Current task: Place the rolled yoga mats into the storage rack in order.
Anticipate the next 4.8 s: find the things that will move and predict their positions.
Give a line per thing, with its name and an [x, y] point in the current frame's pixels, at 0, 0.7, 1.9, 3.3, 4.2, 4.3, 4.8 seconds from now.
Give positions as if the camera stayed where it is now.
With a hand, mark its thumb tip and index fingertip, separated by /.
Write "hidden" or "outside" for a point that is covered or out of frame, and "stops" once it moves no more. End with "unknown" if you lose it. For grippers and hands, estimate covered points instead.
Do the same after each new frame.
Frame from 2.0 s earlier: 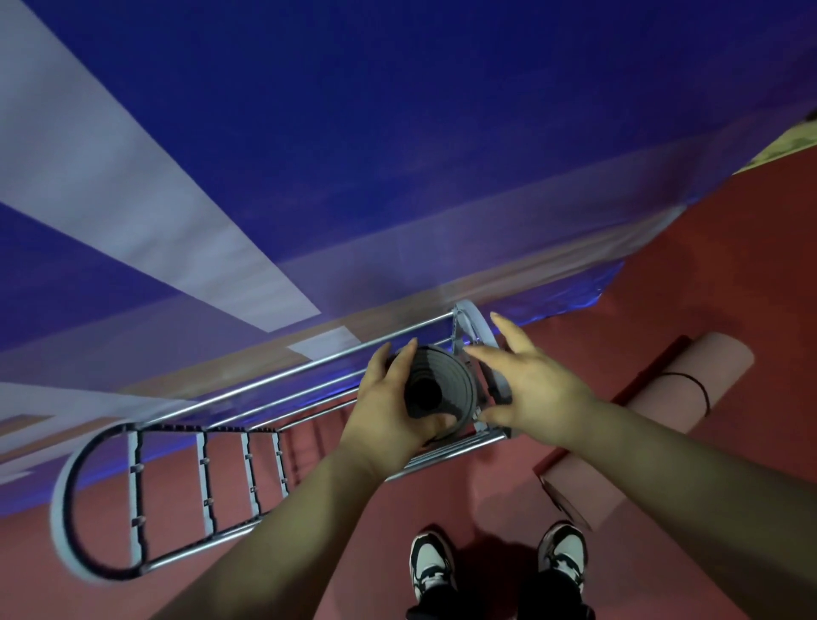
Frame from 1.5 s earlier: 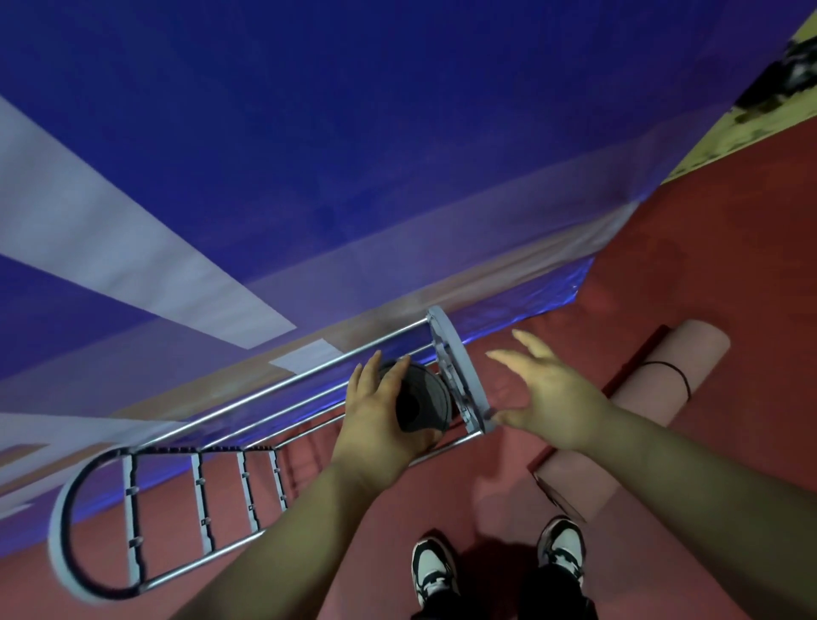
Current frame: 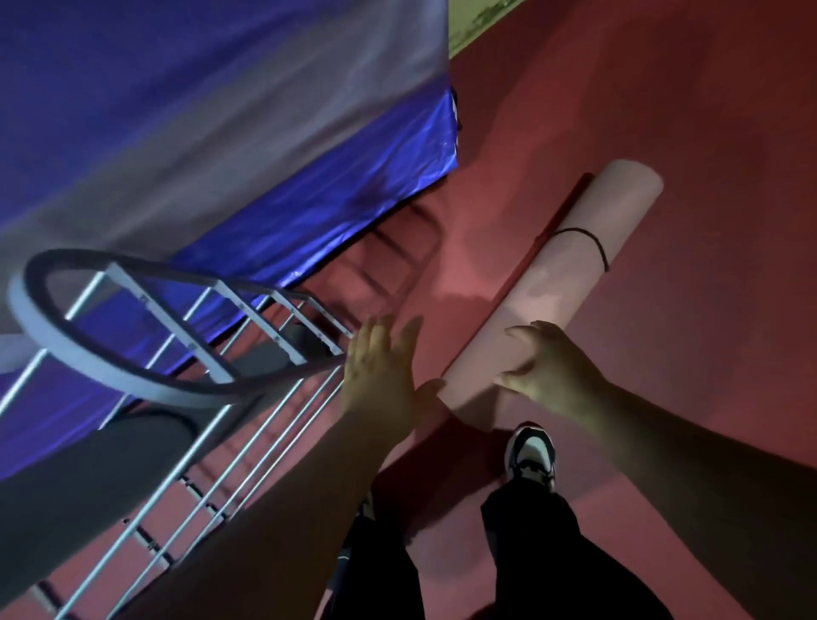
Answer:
pink rolled yoga mat: [551, 286] [556, 285] hidden hidden hidden hidden outside
left hand: [441, 380]/[415, 312] [473, 389]/[464, 362] unknown
right hand: [495, 381]/[508, 329] [502, 375]/[528, 377] unknown

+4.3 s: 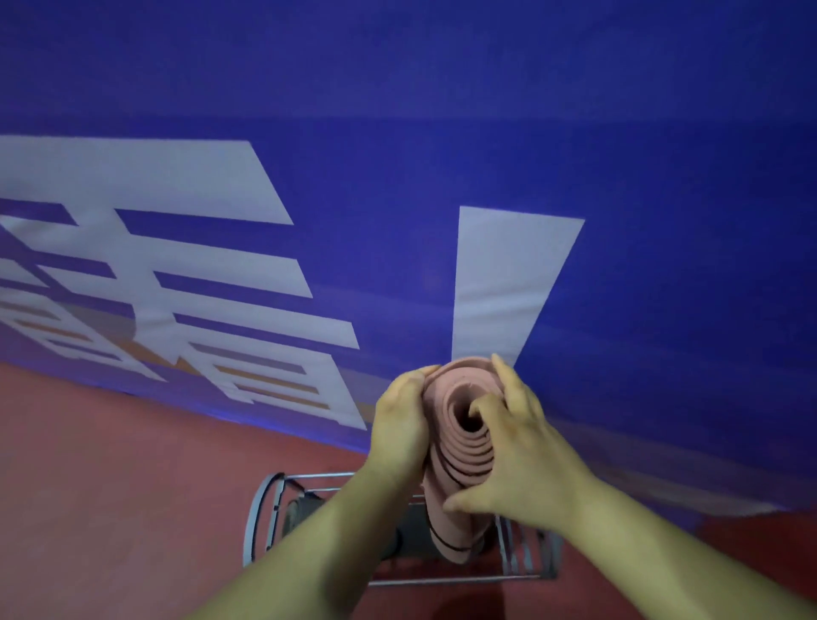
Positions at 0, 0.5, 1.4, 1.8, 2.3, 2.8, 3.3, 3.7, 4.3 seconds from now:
gray rolled yoga mat: [403, 534] [403, 534] [351, 526] [374, 514] [330, 478] [331, 443] stops
pink rolled yoga mat: [461, 454] [419, 449] [379, 459] [390, 460] [389, 481] [384, 455] [377, 453] [376, 455] [372, 460]
left hand: [423, 376]/[448, 371] [378, 418]/[387, 417] [329, 528]/[299, 492] [344, 525]/[347, 473] [325, 511]/[343, 476] [319, 477]/[344, 434] [320, 467]/[343, 433] [330, 471]/[343, 436] [336, 469]/[352, 451]
right hand: [446, 511]/[468, 420] [405, 504]/[429, 471] [366, 496]/[370, 444] [378, 497]/[386, 447] [382, 514]/[397, 466] [370, 488]/[387, 447] [360, 485]/[377, 447] [357, 485]/[378, 450] [367, 483]/[391, 447]

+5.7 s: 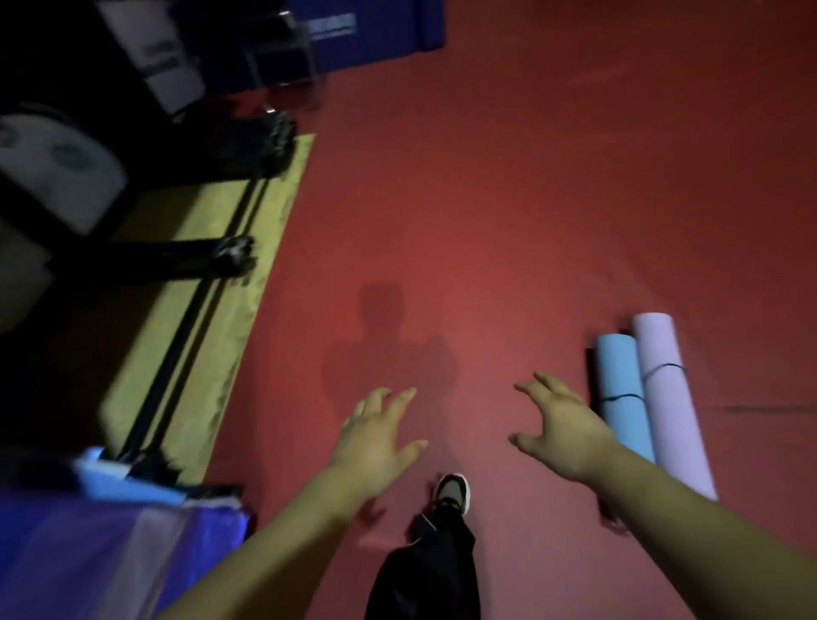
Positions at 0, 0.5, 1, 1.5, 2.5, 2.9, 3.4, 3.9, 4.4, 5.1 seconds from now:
blue rolled yoga mat: [627, 415] [627, 415] [627, 415] [631, 404] [571, 124] [344, 446] hidden hidden hidden outside
left hand: [424, 441]/[411, 386] [598, 297]/[593, 270] [630, 293]/[625, 282] [623, 340]/[611, 348] [553, 133]/[539, 125] [231, 451]/[174, 428] unknown
right hand: [509, 442]/[517, 387] [685, 320]/[689, 299] [687, 307]/[695, 300] [619, 355]/[636, 346] [570, 134]/[536, 79] [306, 387]/[120, 264] unknown

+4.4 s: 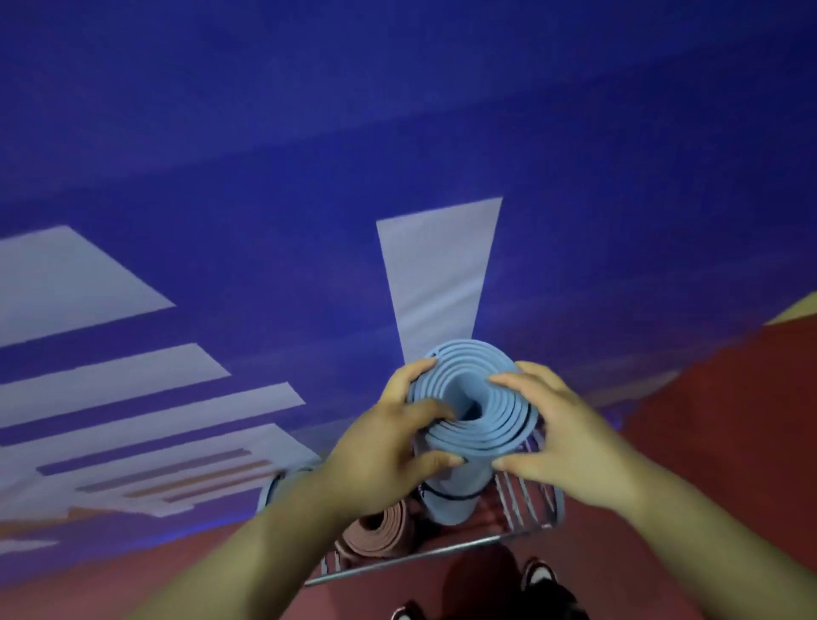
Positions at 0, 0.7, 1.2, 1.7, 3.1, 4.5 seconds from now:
blue rolled yoga mat: [466, 428] [436, 460] [430, 485] [435, 504] hidden hidden
left hand: [458, 459]/[456, 418] [413, 484]/[414, 458] [410, 504]/[416, 482] [428, 530]/[433, 490] outside outside
right hand: [497, 470]/[488, 384] [450, 495]/[444, 441] [436, 512]/[436, 454] [469, 524]/[471, 471] outside outside

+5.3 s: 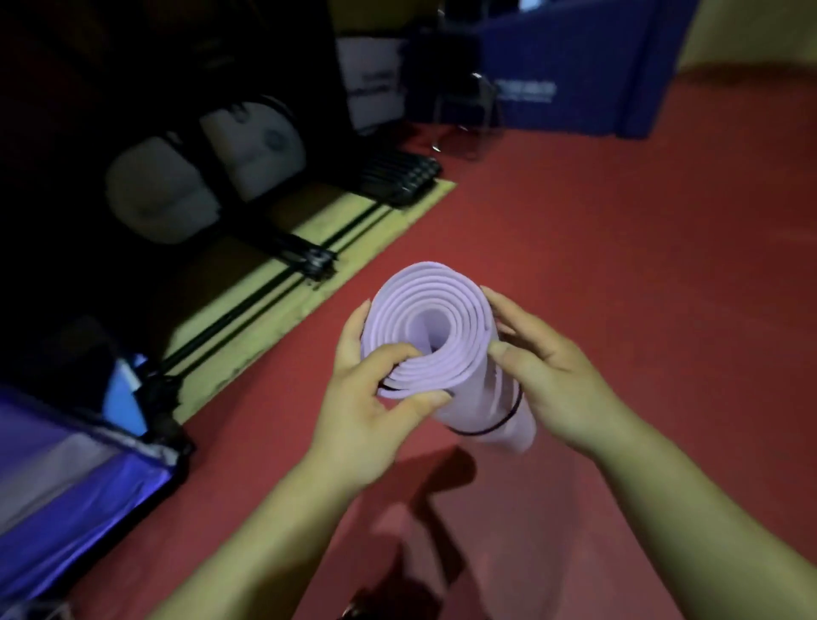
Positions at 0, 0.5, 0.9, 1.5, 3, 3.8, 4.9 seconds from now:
lavender rolled yoga mat: [453, 358] outside outside outside outside outside outside
left hand: [442, 396]/[428, 365] outside outside outside outside outside outside
right hand: [483, 348]/[479, 293] outside outside outside outside outside outside

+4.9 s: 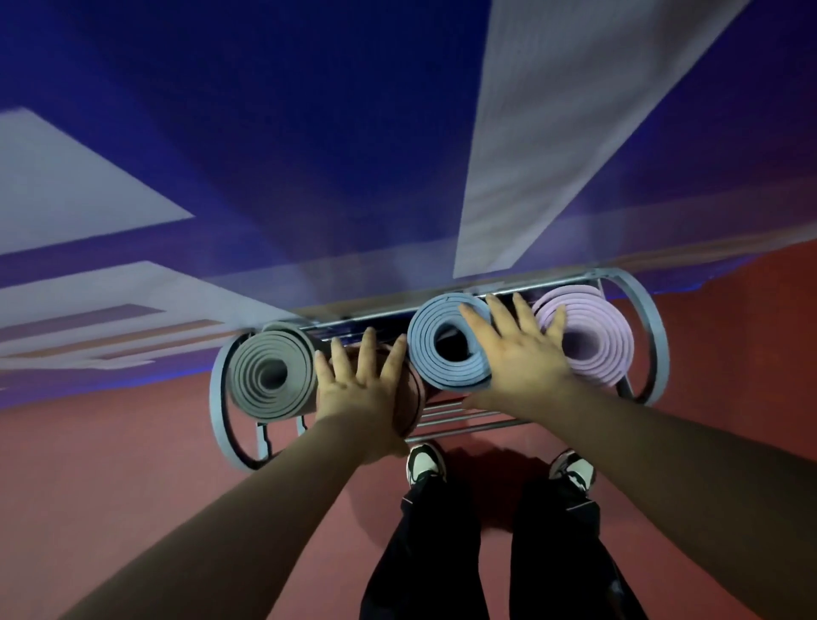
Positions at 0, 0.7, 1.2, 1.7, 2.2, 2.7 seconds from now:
pink rolled yoga mat: [380, 390] [389, 351] [379, 354] [366, 362] stops
blue rolled yoga mat: [453, 341] [480, 336] [471, 342] stops
left hand: [412, 441]/[397, 330] [423, 378]/[390, 309] [405, 393]/[406, 318] [461, 391]/[456, 335] [465, 389]/[447, 335] [455, 395]/[439, 336]
right hand: [455, 398]/[467, 299] [489, 374]/[487, 292] [486, 393]/[482, 297] [552, 380]/[562, 274] [545, 375]/[553, 283] [531, 359]/[549, 287]

